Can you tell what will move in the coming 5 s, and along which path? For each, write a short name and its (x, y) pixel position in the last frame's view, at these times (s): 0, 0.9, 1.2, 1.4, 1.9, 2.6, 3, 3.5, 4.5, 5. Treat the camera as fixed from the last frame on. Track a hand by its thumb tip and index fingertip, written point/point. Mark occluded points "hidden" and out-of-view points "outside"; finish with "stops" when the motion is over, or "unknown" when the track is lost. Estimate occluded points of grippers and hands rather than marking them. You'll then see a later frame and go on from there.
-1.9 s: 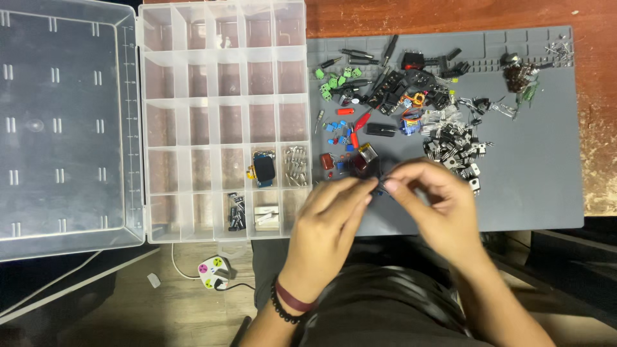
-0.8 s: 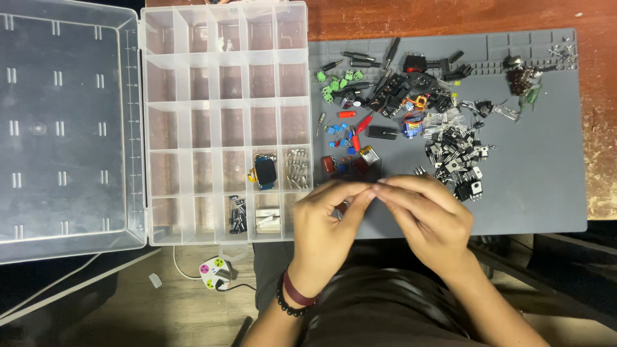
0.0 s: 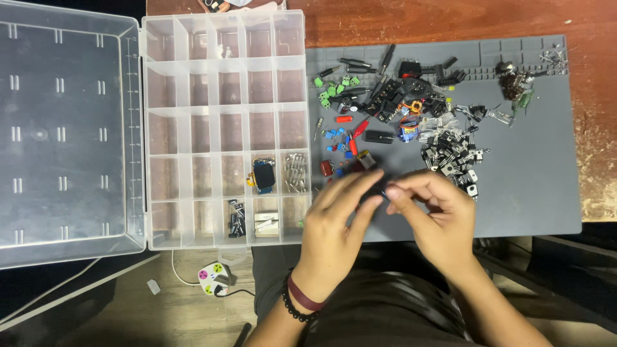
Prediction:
small black transistor: (384, 192) (380, 196) (384, 194) (385, 193) (387, 193) (370, 202) (216, 215) (227, 220) (214, 225) (235, 219)
small black transistor: hidden hidden hidden hidden hidden hidden hidden hidden (487, 105) (457, 125)
left hand: (379, 195)/(382, 169) (372, 200)/(369, 213) (373, 199)/(381, 192) (374, 200)/(386, 187) (377, 207)/(382, 189) (355, 211)/(360, 203) (209, 222)/(212, 226) (220, 229)/(220, 228) (209, 234)/(209, 234) (232, 228)/(228, 231)
right hand: (390, 191)/(389, 185) (382, 209)/(387, 200) (383, 203)/(388, 198) (386, 198)/(390, 194) (384, 201)/(391, 196) (384, 198)/(386, 188) (476, 137)/(479, 140) (484, 124)/(487, 114) (496, 107)/(500, 106) (463, 123)/(475, 119)

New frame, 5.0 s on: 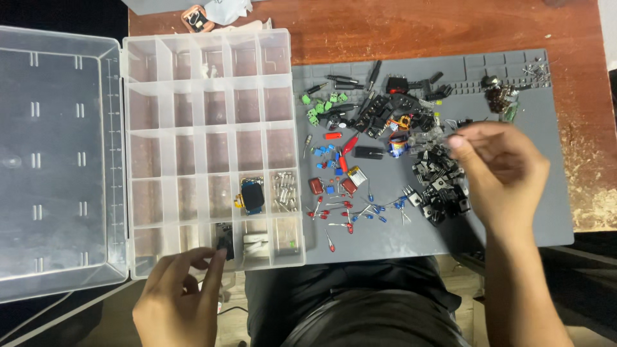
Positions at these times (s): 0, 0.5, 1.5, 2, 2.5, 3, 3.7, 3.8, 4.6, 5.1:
small black transistor: (444, 141) (384, 169) (376, 189) (381, 193) (375, 200) (376, 202) (376, 195) (375, 194) (351, 211) (219, 238)
left hand: (219, 252)/(215, 256) (357, 204)/(357, 185) (371, 195)/(367, 200) (373, 205)/(376, 197) (368, 202)/(371, 208) (366, 203)/(374, 203) (374, 204)/(374, 200) (373, 203)/(374, 201) (344, 221)/(346, 218) (214, 246)/(210, 246)
right hand: (450, 139)/(462, 135) (394, 168)/(392, 165) (383, 188)/(382, 197) (385, 192)/(382, 202) (381, 205)/(378, 198) (384, 201)/(379, 204) (381, 194)/(380, 201) (380, 194)/(381, 202) (387, 201)/(393, 207) (423, 184)/(426, 205)

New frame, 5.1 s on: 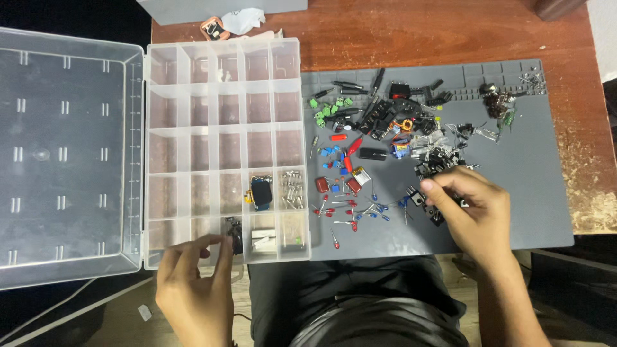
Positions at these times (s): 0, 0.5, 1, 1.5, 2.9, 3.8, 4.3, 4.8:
small black transistor: hidden hidden hidden (453, 132) (388, 169) (381, 177) (381, 184) (381, 191)
left hand: (225, 239)/(221, 239) (287, 236)/(280, 258) (355, 246)/(343, 261) (367, 248)/(352, 264) (378, 174)/(382, 170) (372, 184)/(376, 175) (372, 198)/(389, 192) (376, 191)/(374, 197)
right hand: (425, 183)/(428, 203) (489, 151)/(488, 146) (456, 140)/(456, 128) (456, 136)/(458, 129) (395, 172)/(390, 179) (389, 177)/(385, 178) (398, 197)/(391, 194) (390, 200)/(385, 191)

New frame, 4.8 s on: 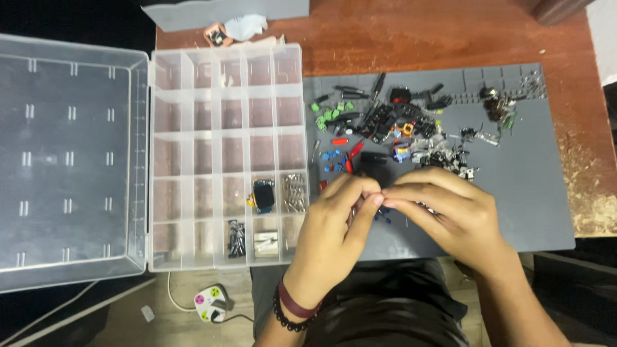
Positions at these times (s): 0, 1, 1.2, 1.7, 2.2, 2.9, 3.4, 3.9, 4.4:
small black transistor: (383, 197) (360, 211) (360, 215) (350, 216) (329, 233) (235, 234) (239, 225) hidden hidden
left hand: (378, 197)/(376, 203) (346, 212)/(355, 210) (345, 219)/(354, 212) (341, 221)/(342, 216) (321, 240)/(321, 235) (234, 249)/(234, 239) (236, 242)/(236, 230) (328, 240)/(329, 224) (362, 229)/(366, 217)
right hand: (392, 205)/(386, 196) (364, 215)/(364, 212) (363, 217)/(361, 223) (356, 222)/(355, 222) (340, 237)/(336, 228) (358, 206)/(360, 202) (523, 154)/(527, 153) (467, 141)/(467, 136) (483, 132)/(479, 132)

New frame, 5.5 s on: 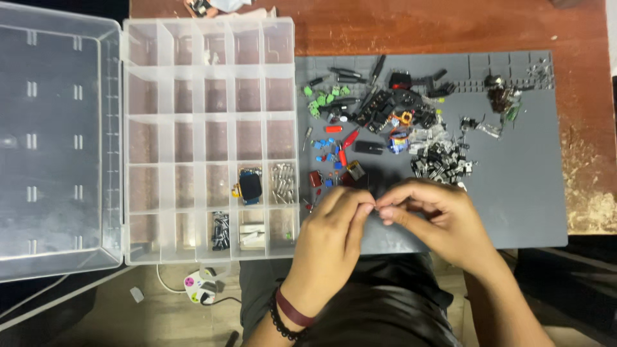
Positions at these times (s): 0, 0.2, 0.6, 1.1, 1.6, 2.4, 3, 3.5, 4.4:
small black transistor: (375, 205) (378, 212) (379, 204) (387, 199) (383, 218) (380, 209) (392, 201) (393, 204) (390, 198)
left hand: (365, 206)/(372, 207) (365, 213)/(374, 213) (377, 214)/(377, 200) (373, 211)/(382, 203) (374, 219)/(379, 218) (370, 208)/(378, 207) (383, 211)/(386, 204) (379, 205)/(389, 210) (379, 204)/(379, 203)
right hand: (383, 217)/(379, 209) (388, 215)/(383, 214) (392, 203)/(387, 203) (392, 197)/(389, 209) (386, 219)/(388, 224) (384, 209)/(385, 215) (396, 192)/(399, 213) (402, 198)/(405, 227) (392, 200)/(391, 200)

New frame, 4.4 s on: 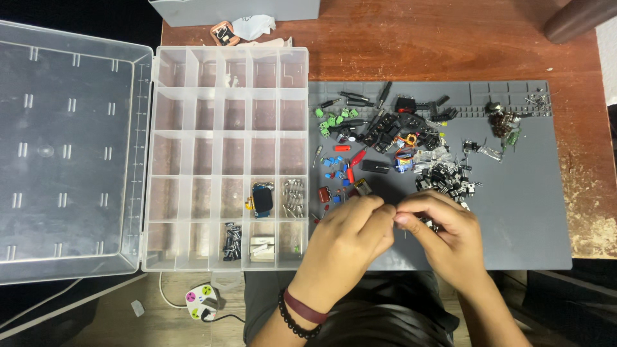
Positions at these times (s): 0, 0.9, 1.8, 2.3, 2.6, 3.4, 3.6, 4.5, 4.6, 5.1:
small black transistor: (395, 214) (385, 212) (377, 222) (370, 219) (371, 222) (231, 237) hidden hidden hidden hidden
small black transistor: hidden hidden hidden hidden hidden hidden hidden (453, 176) (422, 188) (384, 213)
left hand: (385, 219)/(385, 218) (382, 220)/(379, 214) (372, 226)/(370, 225) (369, 226)/(360, 225) (369, 227)/(365, 227) (234, 248)/(225, 246) (246, 243)/(238, 242) (356, 237)/(353, 232) (372, 233)/(375, 220) (379, 222)/(378, 215)
right hand: (397, 216)/(396, 216) (389, 216)/(387, 211) (386, 215)/(380, 224) (374, 223)/(374, 222) (376, 221)/(377, 225) (479, 178)/(481, 178) (498, 172)/(499, 173) (458, 183)/(459, 182) (430, 197)/(428, 189) (389, 223)/(383, 207)

